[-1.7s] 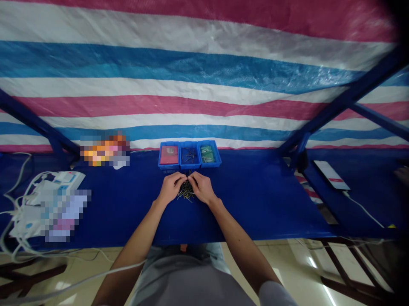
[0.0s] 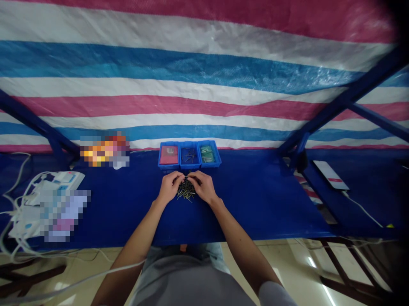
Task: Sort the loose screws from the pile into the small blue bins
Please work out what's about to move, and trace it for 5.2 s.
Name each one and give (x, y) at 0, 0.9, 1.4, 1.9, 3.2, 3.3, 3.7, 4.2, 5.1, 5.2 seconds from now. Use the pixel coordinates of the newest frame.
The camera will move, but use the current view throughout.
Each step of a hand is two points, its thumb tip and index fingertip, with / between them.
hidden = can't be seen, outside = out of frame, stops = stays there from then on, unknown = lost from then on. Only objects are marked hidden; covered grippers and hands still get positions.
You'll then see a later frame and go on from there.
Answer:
right hand: (190, 178)/(187, 177) (190, 178)/(184, 177) (191, 177)/(186, 177) (192, 177)/(187, 177) (190, 179)/(184, 177) (190, 179)/(185, 178) (190, 179)/(188, 183) (191, 176)/(195, 186) (192, 177)/(189, 179) (192, 177)/(188, 178)

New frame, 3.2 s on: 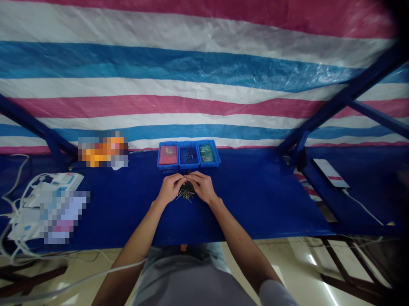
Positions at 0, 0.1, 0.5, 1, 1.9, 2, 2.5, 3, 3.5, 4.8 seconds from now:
right hand: (189, 179)/(183, 177) (190, 178)/(184, 178) (189, 179)/(188, 183) (190, 176)/(194, 186) (191, 177)/(188, 179) (191, 177)/(188, 178) (188, 179)/(184, 177) (188, 178)/(192, 186) (189, 178)/(187, 183) (189, 177)/(193, 185)

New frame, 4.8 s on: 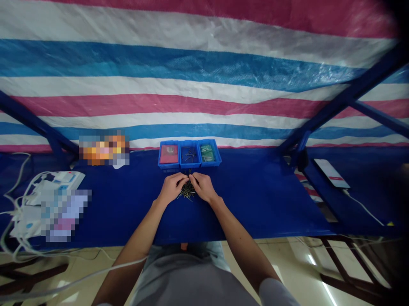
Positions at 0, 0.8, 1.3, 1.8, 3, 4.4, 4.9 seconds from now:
right hand: (190, 177)/(194, 185) (190, 177)/(187, 178) stops

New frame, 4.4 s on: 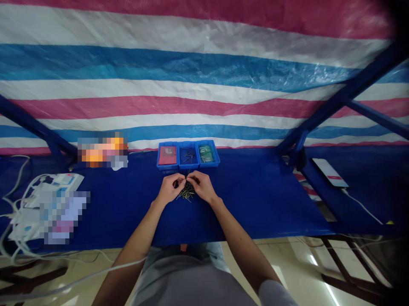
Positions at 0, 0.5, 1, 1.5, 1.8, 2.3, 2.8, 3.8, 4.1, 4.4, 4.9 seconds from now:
right hand: (188, 178)/(187, 181) (188, 178)/(187, 181) (188, 179)/(186, 180) (187, 178)/(189, 184) (187, 178)/(192, 187) (188, 178)/(187, 185) (188, 179)/(186, 182) (191, 178)/(190, 182) (192, 177)/(189, 179) (191, 177)/(190, 178) (192, 176)/(192, 179)

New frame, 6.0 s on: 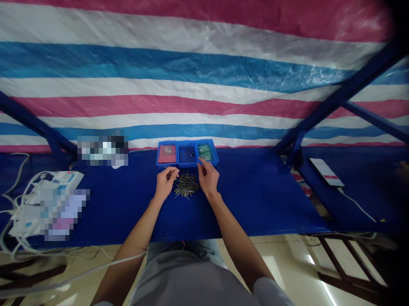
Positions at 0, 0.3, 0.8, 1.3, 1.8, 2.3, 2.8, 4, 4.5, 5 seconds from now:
small dark screw: hidden hidden (195, 177) (192, 172) (186, 175) stops
left hand: (178, 171)/(179, 172) (178, 170)/(179, 172) (178, 170)/(179, 172) (179, 171)/(180, 171) (184, 175)/(185, 177) stops
right hand: (199, 165)/(198, 159) (197, 172)/(195, 172) (195, 176)/(195, 176) (193, 173)/(193, 174) (189, 175)/(188, 176) (188, 177)/(184, 177) (187, 176)/(188, 182) (187, 176)/(191, 185) (187, 176)/(185, 181) (187, 177)/(183, 177)

